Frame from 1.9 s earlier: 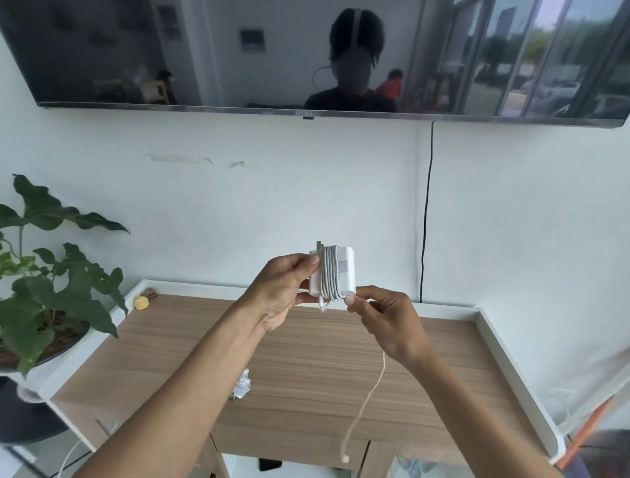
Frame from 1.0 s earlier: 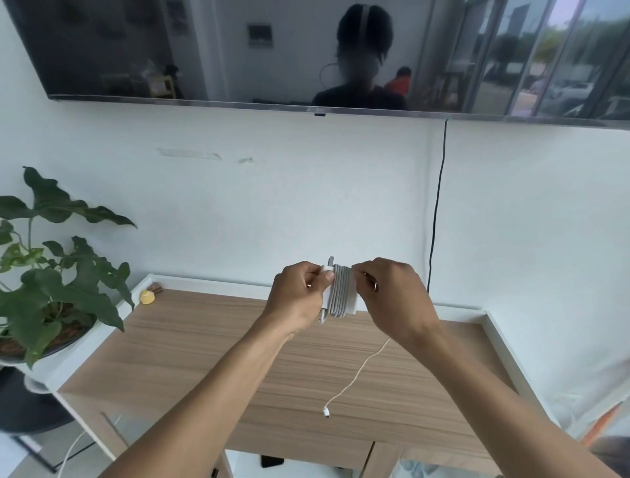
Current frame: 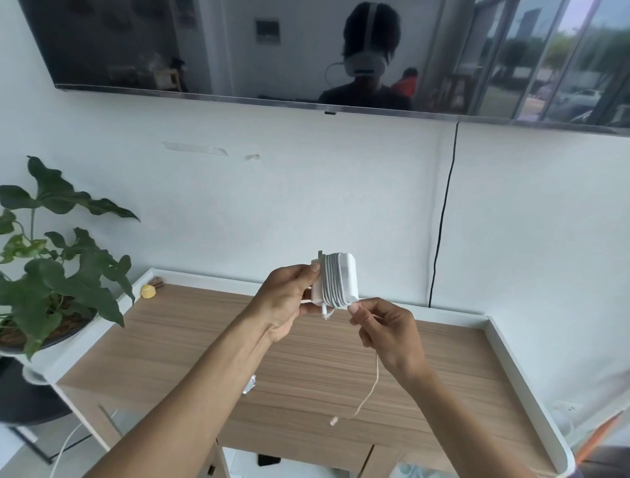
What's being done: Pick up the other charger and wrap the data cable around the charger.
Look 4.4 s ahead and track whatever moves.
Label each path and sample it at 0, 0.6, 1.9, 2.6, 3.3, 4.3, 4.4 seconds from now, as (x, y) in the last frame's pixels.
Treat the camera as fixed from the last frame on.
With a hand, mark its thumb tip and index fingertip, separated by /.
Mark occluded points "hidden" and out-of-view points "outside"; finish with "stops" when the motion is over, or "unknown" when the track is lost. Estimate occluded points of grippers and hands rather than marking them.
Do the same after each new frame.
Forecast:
large white charger with cable: (336, 280) (327, 318) (325, 285) (326, 340) (328, 321) (330, 329) (328, 328)
left hand: (319, 264)/(331, 279) (317, 297)/(321, 298) (309, 271)/(319, 286) (325, 313)/(328, 316) (316, 300)/(319, 306) (330, 305)/(329, 300) (327, 303)/(326, 298)
right hand: (351, 307)/(350, 316) (347, 293)/(347, 308) (341, 327)/(330, 318) (345, 321)/(356, 337) (347, 312)/(341, 314) (347, 316)/(339, 313) (343, 316)/(338, 314)

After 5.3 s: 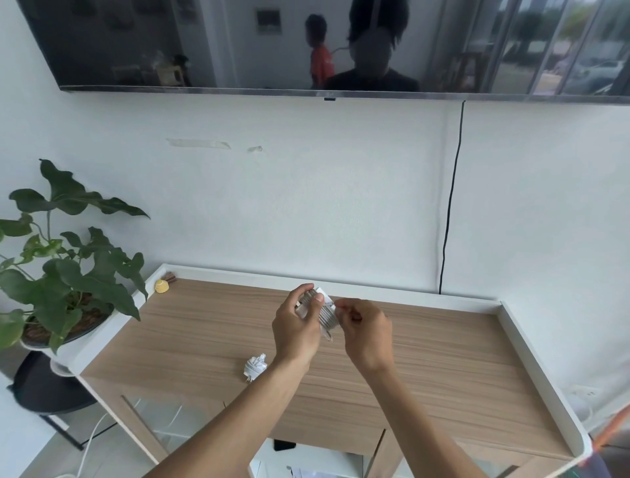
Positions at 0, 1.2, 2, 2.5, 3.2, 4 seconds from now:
right hand: (343, 311)/(336, 305) (332, 314)/(325, 309) (337, 305)/(331, 307) (333, 305)/(332, 304) (310, 330)/(330, 302) (310, 329)/(329, 307)

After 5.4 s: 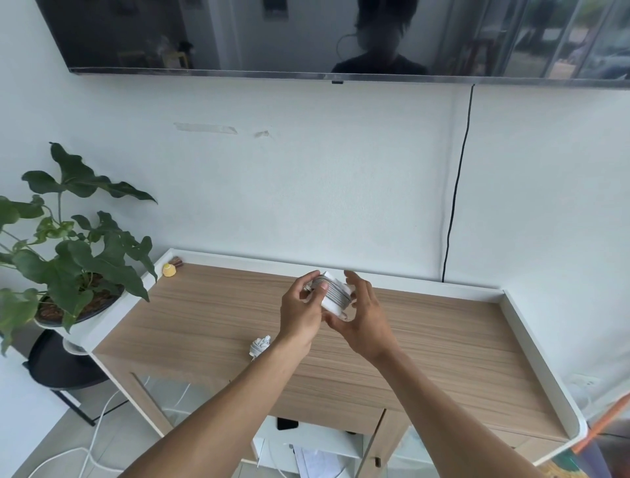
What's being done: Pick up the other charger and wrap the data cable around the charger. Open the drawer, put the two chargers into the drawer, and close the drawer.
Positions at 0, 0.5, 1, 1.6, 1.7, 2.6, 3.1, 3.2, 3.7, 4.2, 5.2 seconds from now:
large white charger with cable: (334, 295) (335, 310) (336, 342) (325, 347) (319, 349) (311, 352) stops
white drawer with wooden front: (310, 409) (310, 409) (310, 409) (310, 409) (310, 409) (310, 409) (310, 409) (310, 409) (310, 409) (305, 413) (298, 447)
left hand: (326, 283)/(323, 273) (328, 332)/(329, 283) (328, 360)/(332, 320) (319, 360)/(319, 326) (311, 359)/(312, 326) (303, 362)/(296, 331) (290, 386)/(291, 389) (282, 396)/(285, 401) (257, 412)/(272, 424) (249, 411)/(277, 411) (263, 445)/(271, 433)
right hand: (324, 313)/(343, 274) (333, 328)/(347, 278) (336, 358)/(346, 309) (326, 359)/(329, 329) (320, 358)/(323, 330) (318, 367)/(333, 338) (315, 374)/(312, 373) (309, 382)/(307, 375) (303, 398)/(307, 375) (308, 407)/(309, 382) (323, 453)/(318, 443)

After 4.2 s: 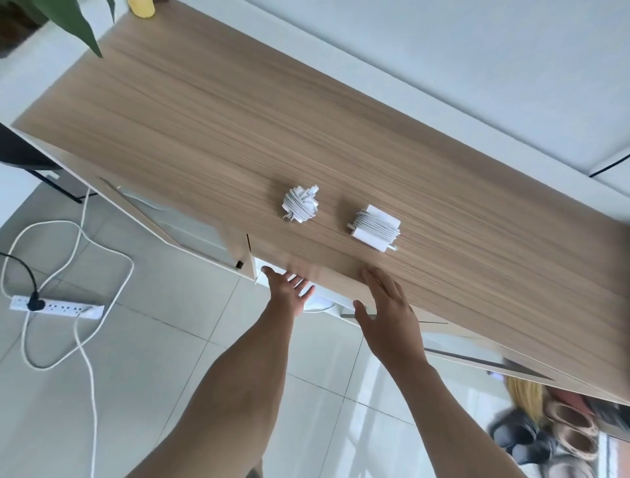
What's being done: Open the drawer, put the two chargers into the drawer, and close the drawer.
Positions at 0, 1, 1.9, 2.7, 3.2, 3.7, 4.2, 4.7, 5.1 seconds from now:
large white charger with cable: (375, 228) (375, 228) (375, 228) (375, 228) (372, 227) (372, 229) (416, 291) (371, 324) (354, 326)
small white charger wrapped in cable: (300, 204) (300, 204) (300, 204) (300, 204) (304, 202) (304, 201) (374, 253) (338, 303) (307, 291)
white drawer with wooden front: (330, 279) (326, 329) (303, 396) (301, 390) stops
left hand: (266, 265)/(297, 269) (290, 331)/(301, 319) (269, 407)/(276, 384) (295, 284)/(281, 233) (318, 237)/(289, 190) (309, 226)/(286, 203) (378, 278)/(365, 249) (337, 323)/(331, 289) (300, 311)/(294, 287)
right hand: (358, 302)/(365, 270) (367, 361)/(360, 344) (341, 460)/(342, 425) (387, 321)/(412, 271) (366, 254)/(391, 209) (363, 241)/(385, 215) (401, 297)/(431, 294) (351, 333)/(383, 322) (341, 337)/(368, 320)

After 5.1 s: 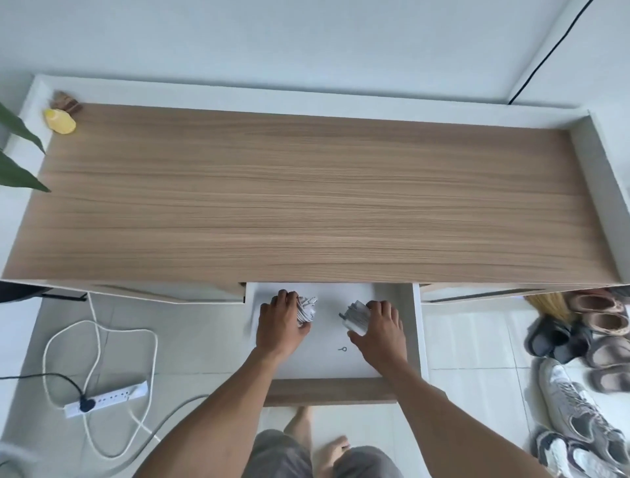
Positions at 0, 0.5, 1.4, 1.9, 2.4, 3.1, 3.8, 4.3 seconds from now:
large white charger with cable: (358, 317) (351, 319) (363, 346) (363, 346) (363, 346) hidden hidden hidden
small white charger wrapped in cable: (304, 309) (306, 308) (323, 377) (323, 377) (323, 377) hidden hidden hidden
white drawer with wooden front: (333, 391) (333, 391) (333, 391) (339, 402) (339, 353) (329, 292) (327, 288) (337, 287)
left hand: (308, 325)/(295, 307) (310, 325)/(297, 304) (282, 366)/(282, 365) (240, 405)/(255, 392) (261, 337)/(271, 350) (270, 268)/(276, 289) (263, 273)/(271, 290) (311, 230)/(303, 218)
right hand: (350, 333)/(368, 308) (345, 337)/(360, 312) (380, 376)/(378, 392) (420, 400)/(426, 425) (403, 338)/(394, 346) (361, 270)/(361, 294) (369, 273)/(358, 289) (370, 228)/(377, 214)

